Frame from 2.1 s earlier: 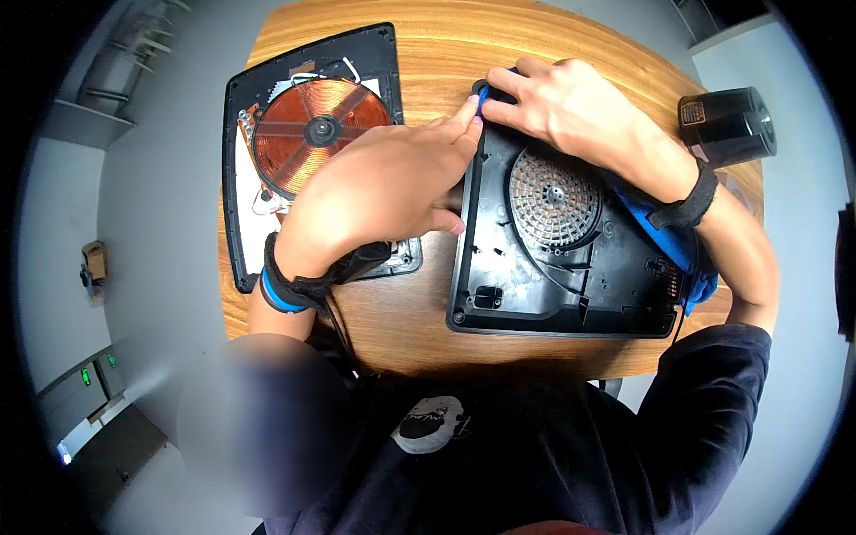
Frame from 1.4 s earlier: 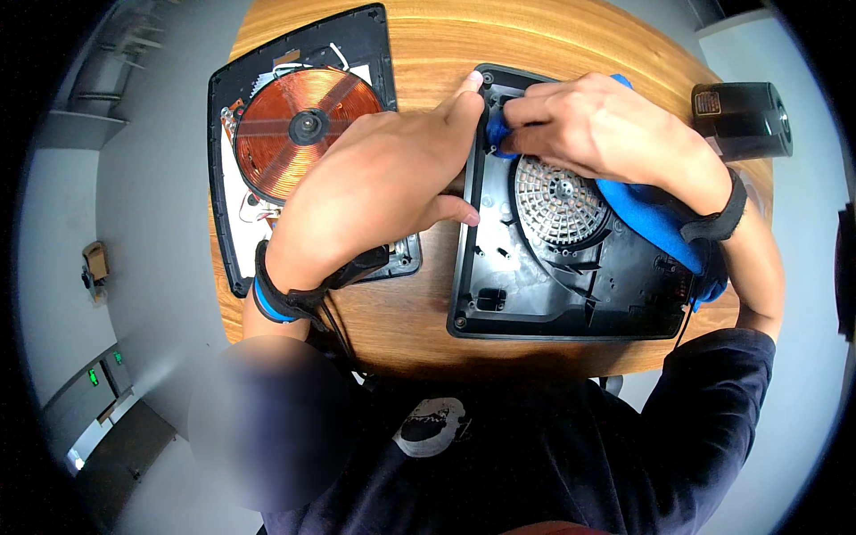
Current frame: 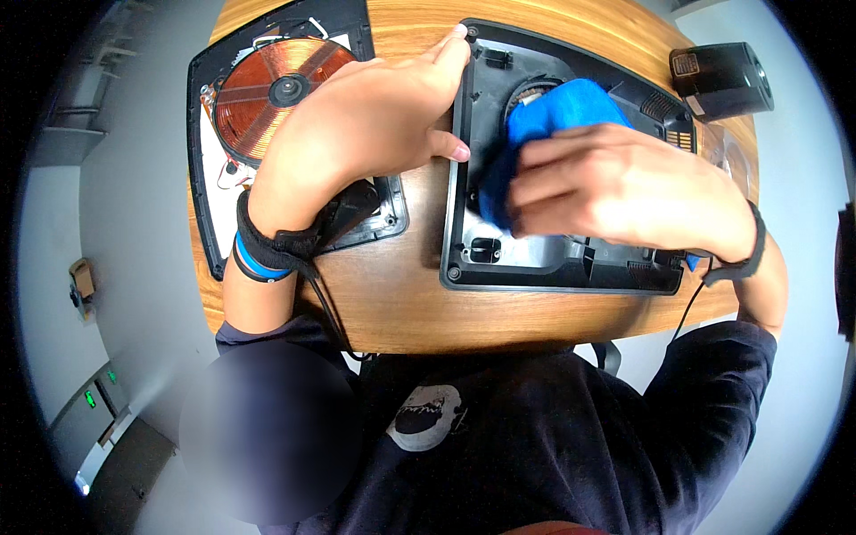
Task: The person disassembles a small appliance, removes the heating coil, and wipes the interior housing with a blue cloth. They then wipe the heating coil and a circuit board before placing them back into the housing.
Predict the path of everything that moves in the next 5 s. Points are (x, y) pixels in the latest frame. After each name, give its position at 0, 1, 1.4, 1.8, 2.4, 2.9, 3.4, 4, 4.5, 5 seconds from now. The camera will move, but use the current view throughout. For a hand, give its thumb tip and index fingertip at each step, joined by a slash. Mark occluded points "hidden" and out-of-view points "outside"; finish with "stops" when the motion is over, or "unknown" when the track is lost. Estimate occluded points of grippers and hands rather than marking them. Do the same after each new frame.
blue cloth: (568, 118) (619, 164) (602, 163) (604, 166) (622, 155) (691, 170) (590, 131) (601, 196) (614, 178) (669, 181)
left hand: (453, 151)/(470, 28) (453, 154)/(438, 38) (462, 152)/(452, 32) (457, 143)/(457, 43) (450, 161)/(461, 33) (468, 155)/(467, 27) (468, 154)/(462, 27) (468, 155)/(466, 29) (476, 148)/(451, 33) (445, 144)/(436, 42)
right hand: (560, 236)/(536, 219) (563, 242)/(553, 229) (579, 279)/(559, 256) (556, 258)/(537, 236) (534, 239)/(522, 231) (513, 120)/(495, 105) (550, 225)/(534, 207) (515, 299)/(495, 282) (546, 261)/(526, 245) (512, 200)/(482, 187)

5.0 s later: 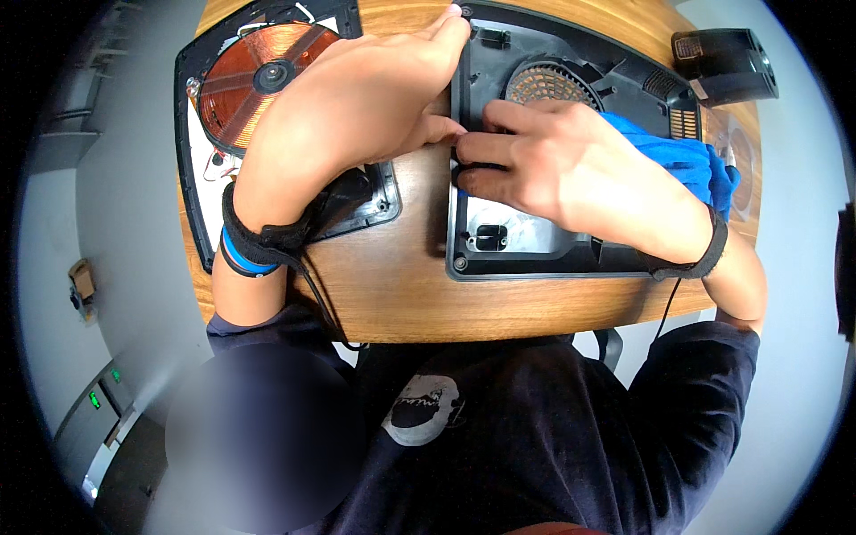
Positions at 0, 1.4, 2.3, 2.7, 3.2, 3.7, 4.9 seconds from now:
blue cloth: (675, 160) (548, 118) (619, 162) (622, 213) (608, 205) (641, 190) (616, 250)
left hand: (438, 122)/(426, 19) (463, 145)/(500, 73) (480, 163)/(457, 91) (479, 159)/(463, 82) (485, 152)/(478, 76) (492, 156)/(481, 80) (483, 159)/(479, 82)
right hand: (510, 180)/(478, 167) (583, 132)/(565, 111) (653, 171)/(616, 141) (639, 227)/(612, 193) (627, 210)/(596, 181) (665, 192)/(652, 175) (628, 275)/(570, 214)

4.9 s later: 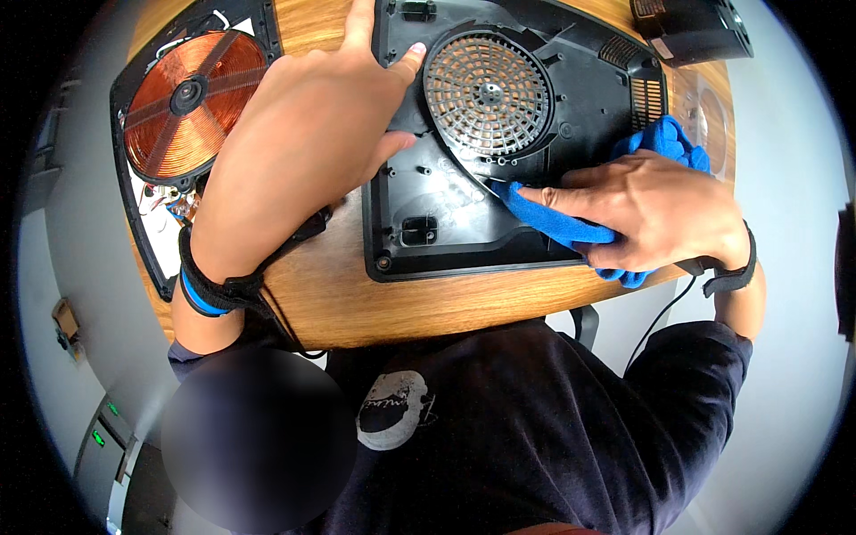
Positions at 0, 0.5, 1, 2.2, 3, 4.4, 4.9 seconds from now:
blue cloth: (578, 227) (591, 208) (582, 195) (613, 217) (644, 149) (626, 156) (599, 208)
left hand: (413, 146)/(404, 61) (396, 136)/(393, 53) (408, 139)/(400, 49) (391, 143)/(386, 68) (410, 144)/(395, 61) (398, 147)/(389, 58) (393, 144)/(379, 63)
right hand: (594, 254)/(521, 192) (604, 226)/(582, 191) (579, 190)/(543, 163) (603, 177)/(546, 156) (579, 230)/(530, 199) (562, 241)/(519, 196) (603, 181)/(569, 154)

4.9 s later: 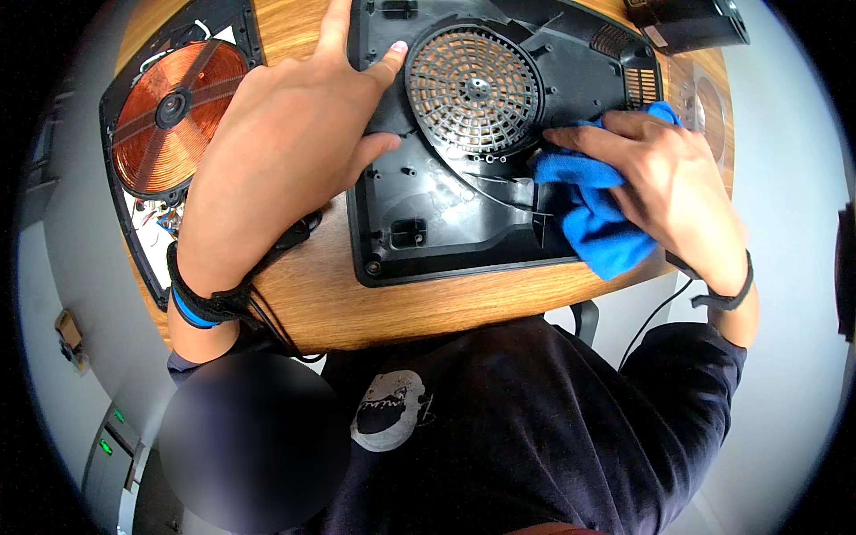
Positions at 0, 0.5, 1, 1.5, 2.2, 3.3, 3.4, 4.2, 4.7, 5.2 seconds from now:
blue cloth: (599, 201) (595, 213) (577, 163) (590, 150) (618, 119) (609, 93) (597, 98) (612, 64) (641, 158) (612, 63)
black plastic appliance housing: (508, 138) (501, 138) (502, 136) (499, 135) (502, 133) (490, 134) (491, 136) (499, 124) (493, 127) (495, 132)
left hand: (383, 145)/(365, 62) (359, 137)/(382, 55) (360, 138)/(389, 55) (353, 141)/(377, 57) (352, 149)/(376, 60) (334, 158)/(345, 66) (335, 155)/(346, 65) (350, 154)/(364, 63) (334, 161)/(355, 70) (336, 156)/(357, 64)
right hand: (602, 173)/(565, 147) (580, 172)/(548, 156) (566, 193)/(560, 117) (593, 166)/(572, 123) (597, 160)/(581, 107) (600, 97)/(595, 51) (592, 107)/(581, 65) (624, 82)/(601, 34) (653, 170)/(625, 141) (627, 62)/(609, 39)

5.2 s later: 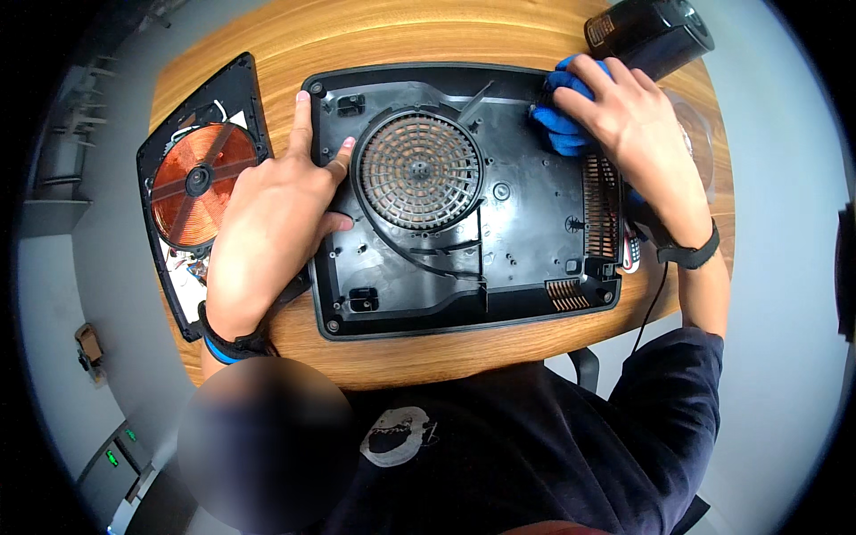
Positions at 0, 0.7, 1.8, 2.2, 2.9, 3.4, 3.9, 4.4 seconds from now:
blue cloth: (568, 118) (653, 189) (630, 159) (672, 134) (487, 34) (505, 37) stops
left hand: (333, 222)/(347, 145) (335, 218)/(345, 142) (330, 230)/(340, 151) (337, 226)/(345, 149) (343, 224)/(350, 147) (320, 236)/(338, 156) stops
right hand: (585, 113)/(565, 93) (667, 180)/(648, 153) (638, 192)/(630, 128) (692, 132)/(684, 85) (539, 61)/outside (619, 165)/(591, 96) (612, 159)/(593, 94) (620, 177)/(602, 120)

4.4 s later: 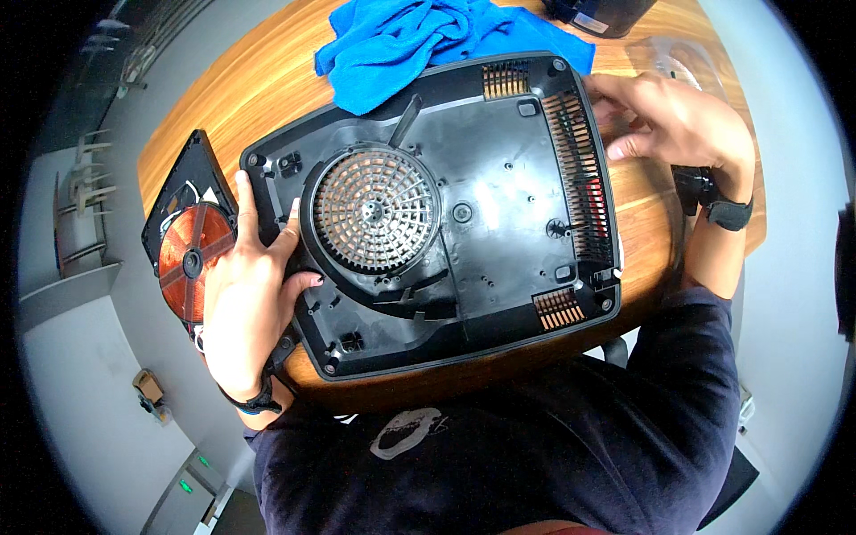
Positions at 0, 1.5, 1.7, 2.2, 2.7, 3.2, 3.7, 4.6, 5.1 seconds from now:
round copper heating coil: (191, 263) (198, 256) (198, 249) (198, 254) (198, 253) (202, 246) (204, 248) (202, 261) (203, 259)
left hand: (303, 282)/(296, 211) (238, 282)/(187, 204) (238, 275)/(187, 204) (195, 259)/(189, 245) (192, 254)/(180, 236) (193, 254)/(160, 241) (195, 256)/(162, 250) (182, 256)/(142, 260) (180, 263)/(141, 253)
right hand: (611, 151)/(576, 85) (614, 136)/(585, 100) (610, 136)/(585, 101) (608, 132)/(583, 95) (609, 133)/(582, 95) (607, 141)/(584, 97) (609, 140)/(591, 100) (607, 139)/(585, 93) (608, 142)/(597, 108)

